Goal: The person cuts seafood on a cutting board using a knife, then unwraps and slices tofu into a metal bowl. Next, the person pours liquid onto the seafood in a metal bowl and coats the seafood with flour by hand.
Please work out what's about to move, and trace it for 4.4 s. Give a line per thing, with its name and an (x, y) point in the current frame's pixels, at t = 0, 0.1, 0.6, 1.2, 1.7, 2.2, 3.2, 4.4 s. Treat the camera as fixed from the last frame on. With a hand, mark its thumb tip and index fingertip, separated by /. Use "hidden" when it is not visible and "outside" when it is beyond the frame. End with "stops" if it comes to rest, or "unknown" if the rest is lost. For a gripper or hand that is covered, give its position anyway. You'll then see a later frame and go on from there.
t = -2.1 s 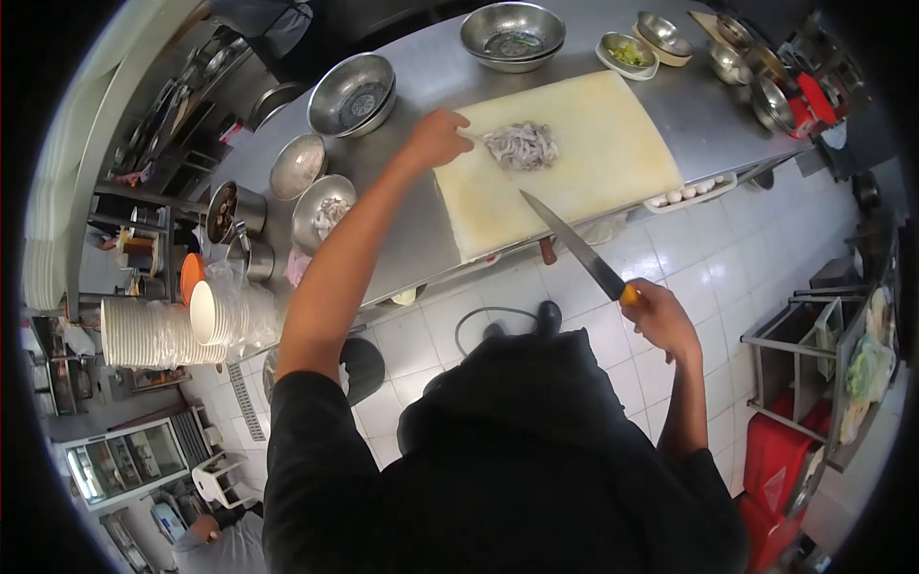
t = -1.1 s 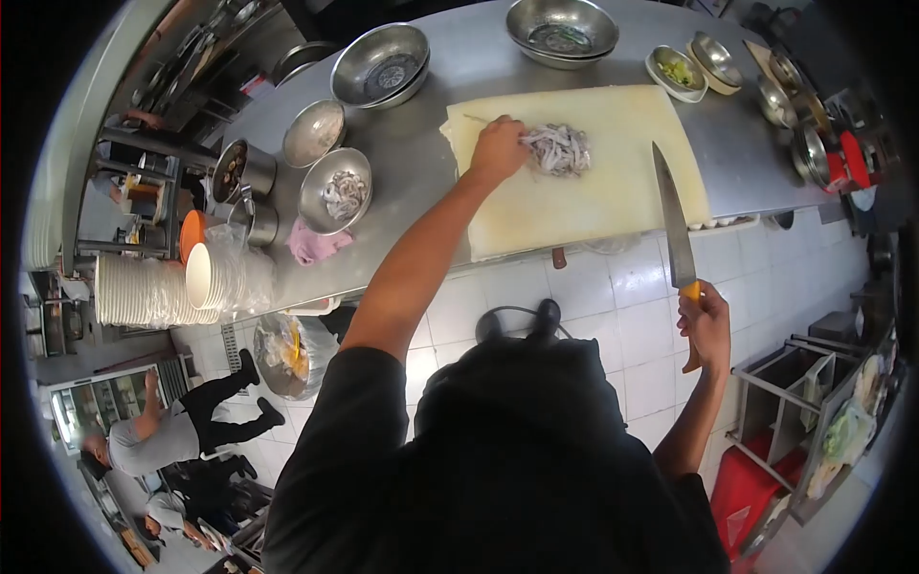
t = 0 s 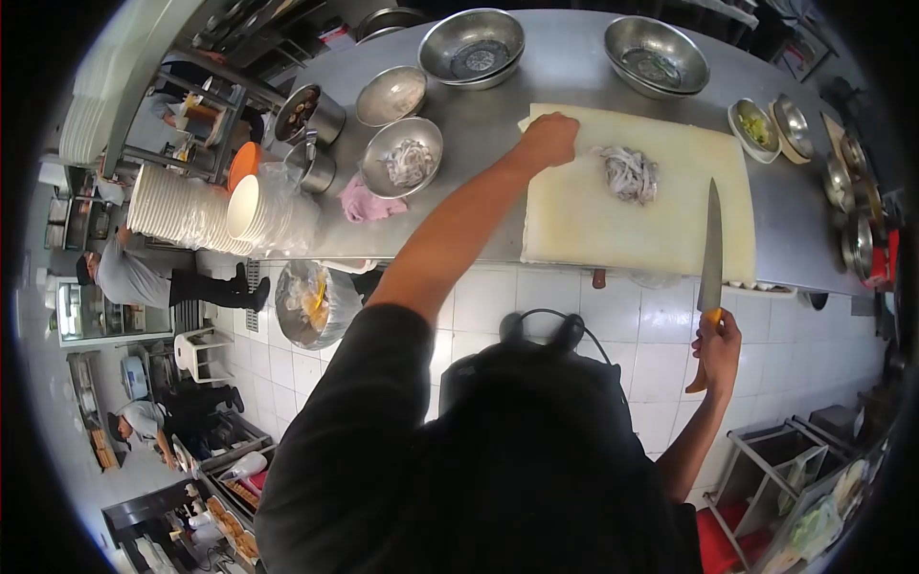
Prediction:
chef's knife with orange handle: (711, 287) (711, 286) (712, 288) (711, 292) (711, 289) (711, 290) (674, 303) (621, 331)
thin squid strip: (572, 129) (542, 127) (468, 125) hidden hidden hidden hidden hidden
squid tentacle piece: hidden hidden hidden hidden hidden hidden (579, 217) (559, 201)
left hand: (560, 144)/(564, 135) (538, 136)/(537, 127) (472, 131)/(475, 121) (629, 167)/(638, 162) (565, 153)/(572, 145) (616, 165)/(627, 162) (558, 225)/(554, 229) (556, 228)/(556, 220)
right hand: (705, 318)/(705, 310) (706, 317)/(706, 310) (709, 319)/(709, 309) (705, 320)/(709, 310) (707, 319)/(708, 308) (704, 319)/(707, 308) (673, 333)/(680, 327) (632, 371)/(643, 365)

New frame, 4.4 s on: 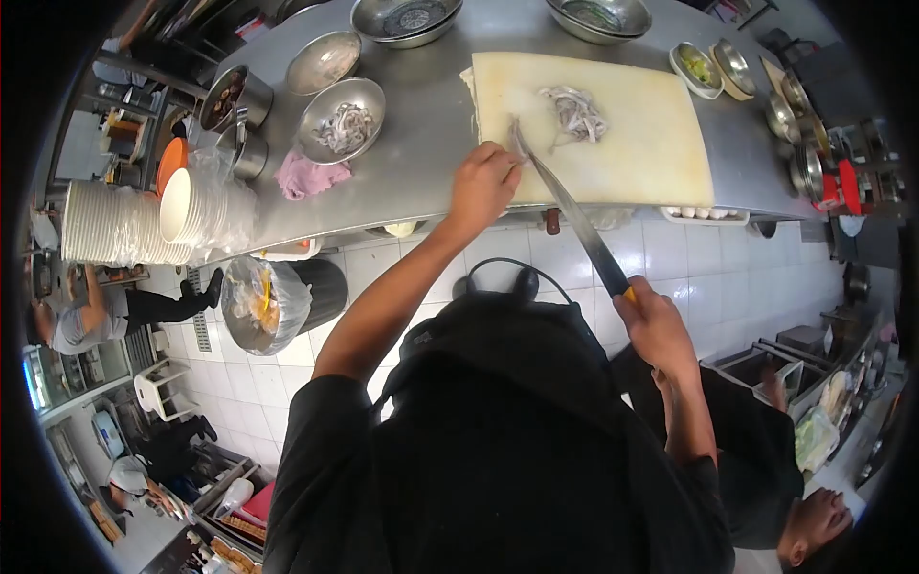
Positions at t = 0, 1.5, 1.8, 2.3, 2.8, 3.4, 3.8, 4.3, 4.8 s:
chef's knife with orange handle: (603, 261) (628, 243) (616, 234) (542, 201) (655, 234) (656, 210) (656, 213) (654, 217) (627, 221)
squid tentacle piece: (517, 141) (556, 127) (543, 124) hidden hidden hidden hidden hidden hidden
squid tentacle cluster: hidden hidden hidden hidden hidden hidden hidden (562, 91) (514, 159)
left hand: (517, 168)/(515, 161) (548, 133)/(543, 125) (540, 124)/(533, 114) (355, 108)/(348, 82) (574, 127)/(583, 124) (585, 123)/(585, 120) (581, 114)/(576, 112) (556, 91)/(554, 86) (500, 173)/(496, 155)
right hand: (623, 299)/(631, 292) (638, 260)/(639, 271) (619, 246)/(618, 254) (547, 219)/(560, 226) (653, 251)/(652, 262) (653, 227)/(653, 236) (654, 229)/(655, 239) (651, 233)/(651, 243) (633, 252)/(642, 258)

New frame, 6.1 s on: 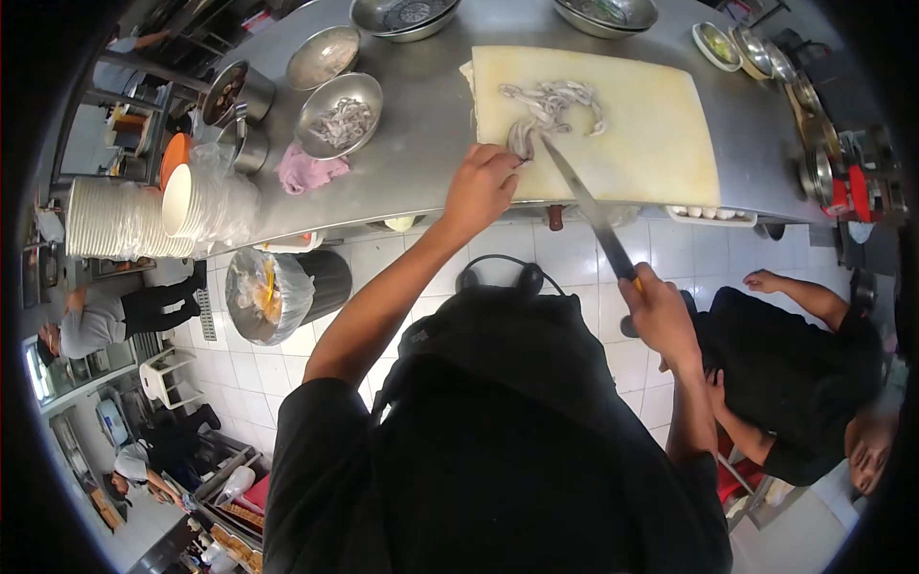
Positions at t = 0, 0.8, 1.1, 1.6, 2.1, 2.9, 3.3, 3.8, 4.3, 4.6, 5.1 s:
chef's knife with orange handle: (613, 250) (589, 255) (610, 279) (622, 238) (566, 203) (676, 257) (685, 231) (687, 220) (677, 228) (675, 232) (642, 240)
squid tentacle cluster: (521, 139) (520, 137) (521, 137) (551, 118) (461, 94) hidden hidden hidden hidden hidden hidden
long squid tentacle: hidden hidden hidden hidden hidden hidden (558, 83) (611, 24) (597, 141) (585, 144) (533, 164)
left hand: (513, 174)/(517, 159) (517, 168)/(518, 160) (509, 151)/(510, 144) (540, 132)/(537, 123) (458, 98)/(452, 88) (563, 114)/(558, 106) (560, 77)/(553, 73) (599, 7)/(586, 3) (613, 80)/(596, 60) (570, 156)/(563, 145) (512, 172)/(507, 168)
right hand: (626, 283)/(636, 285) (601, 283)/(612, 286) (628, 310)/(637, 315) (627, 251)/(627, 263) (574, 225)/(574, 235) (671, 277)/(666, 287) (680, 248)/(675, 258) (683, 236)/(682, 250) (671, 245)/(670, 255) (670, 250)/(668, 259) (647, 271)/(655, 277)

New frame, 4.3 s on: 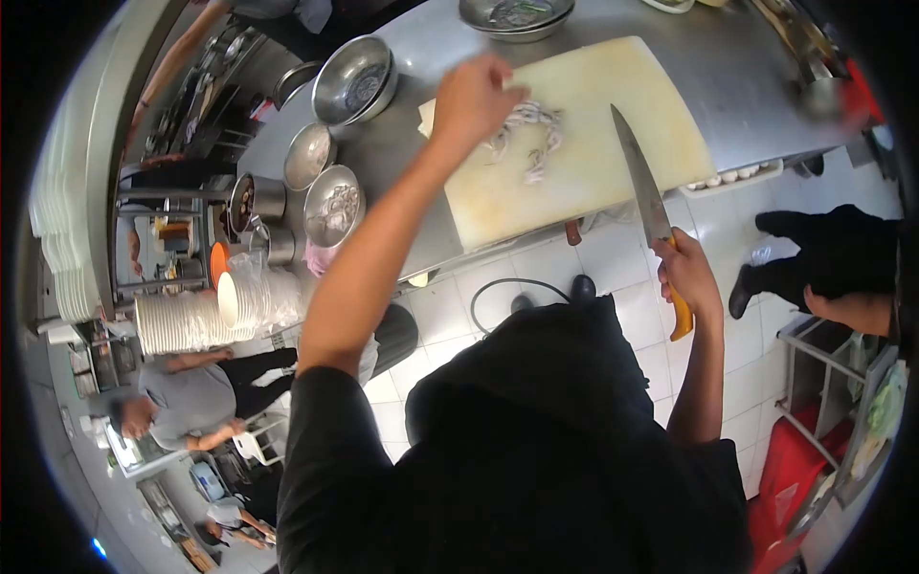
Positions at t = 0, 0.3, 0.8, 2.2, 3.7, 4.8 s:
chef's knife with orange handle: (656, 222) (655, 227) (611, 251) (432, 255) (660, 130) (660, 130)
metal bowl of squid pieces: (333, 207) (333, 207) (333, 207) (333, 207) (333, 206) (457, 200)
pile of raw squid strips: (524, 126) (524, 126) (524, 126) (524, 126) (495, 126) (464, 212)
long squid tentacle: (536, 165) (537, 167) (484, 210) (317, 195) hidden hidden
left hand: (524, 97)/(504, 83) (533, 181)/(524, 173) (474, 221)/(471, 217) (334, 195)/(325, 187) (338, 236)/(336, 240) (409, 232)/(395, 224)
right hand: (659, 241)/(662, 252) (658, 247)/(661, 258) (629, 281)/(642, 284) (444, 273)/(460, 275) (470, 140)/(479, 118) (463, 211)/(461, 156)

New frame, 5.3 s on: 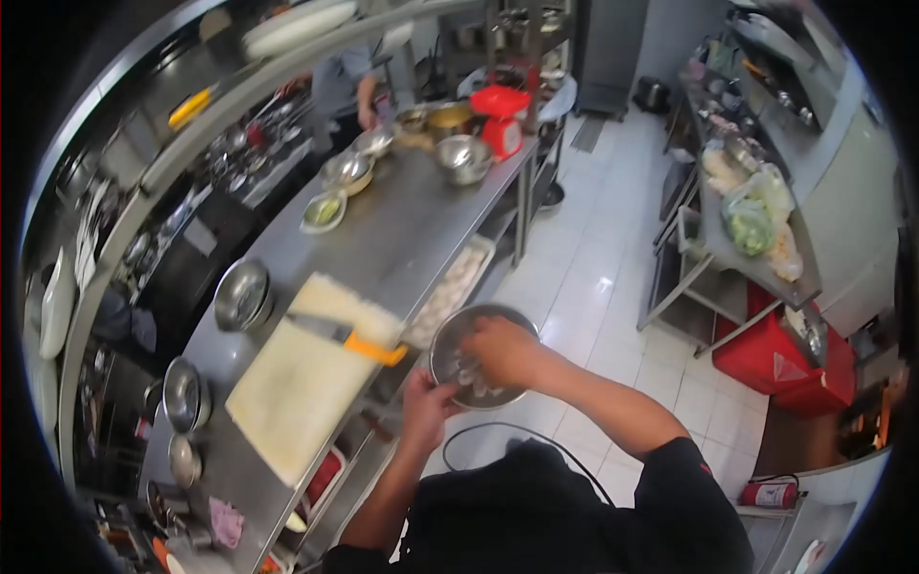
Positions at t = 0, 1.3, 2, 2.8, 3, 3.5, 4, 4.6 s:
metal bowl of squid pieces: (482, 356) (595, 111) (573, 86) (570, 119) (572, 120) (569, 124) (565, 117) (573, 117)
small metal spoon: hidden (534, 98) (534, 98) (528, 110) (526, 113) (522, 122) (541, 96) (531, 100)
left hand: (452, 387)/(438, 379) (583, 115)/(576, 114) (576, 91)/(569, 91) (583, 120)/(578, 121) (588, 120)/(584, 122) (585, 126)/(581, 129) stops
right hand: (484, 368)/(466, 350) (603, 50)/(598, 49) (535, 21)/(528, 21) (525, 104)/(523, 105) (529, 103)/(528, 104) (528, 105)/(527, 107) (557, 86)/(553, 85) outside

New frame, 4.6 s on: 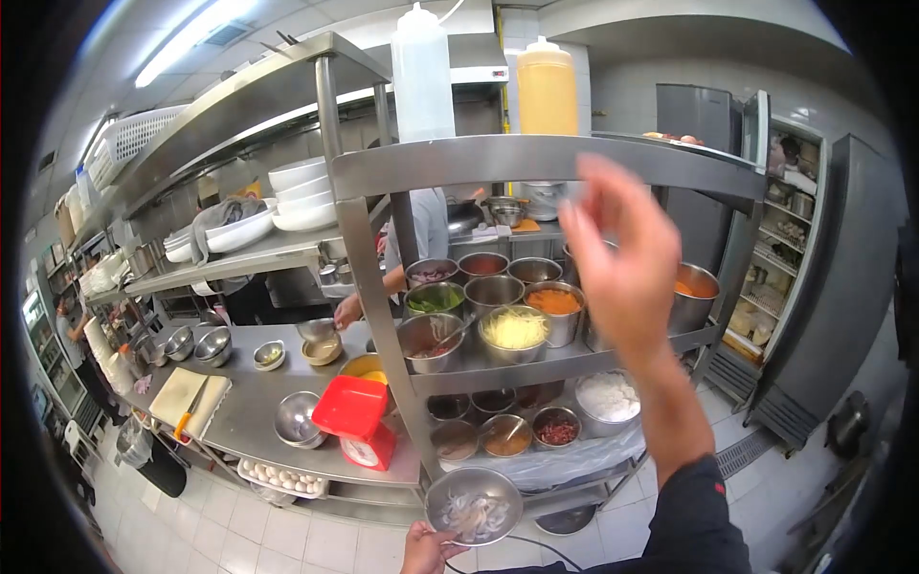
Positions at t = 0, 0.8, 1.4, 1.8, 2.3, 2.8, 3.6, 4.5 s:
metal bowl of squid pieces: (474, 507) (487, 505) (526, 486) (495, 477) (484, 504) (511, 482) (605, 501) (583, 512)
squeeze bottle of yellow liquid: (547, 92) (637, 255) (559, 500) (569, 474) (466, 103) hidden hidden hidden
left hand: (447, 528)/(448, 524) (459, 524)/(451, 514) (503, 499)/(491, 490) (466, 488)/(454, 479) (454, 514)/(443, 508) (481, 492)/(474, 485) (585, 513)/(576, 503) (559, 522)/(552, 510)
right hand: (554, 222)/(570, 183) (586, 255)/(589, 178) (591, 513)/(588, 491) (570, 484)/(589, 436) (447, 63)/(467, 45) (496, 292)/(542, 245) (612, 497)/(612, 475) (591, 513)/(593, 494)

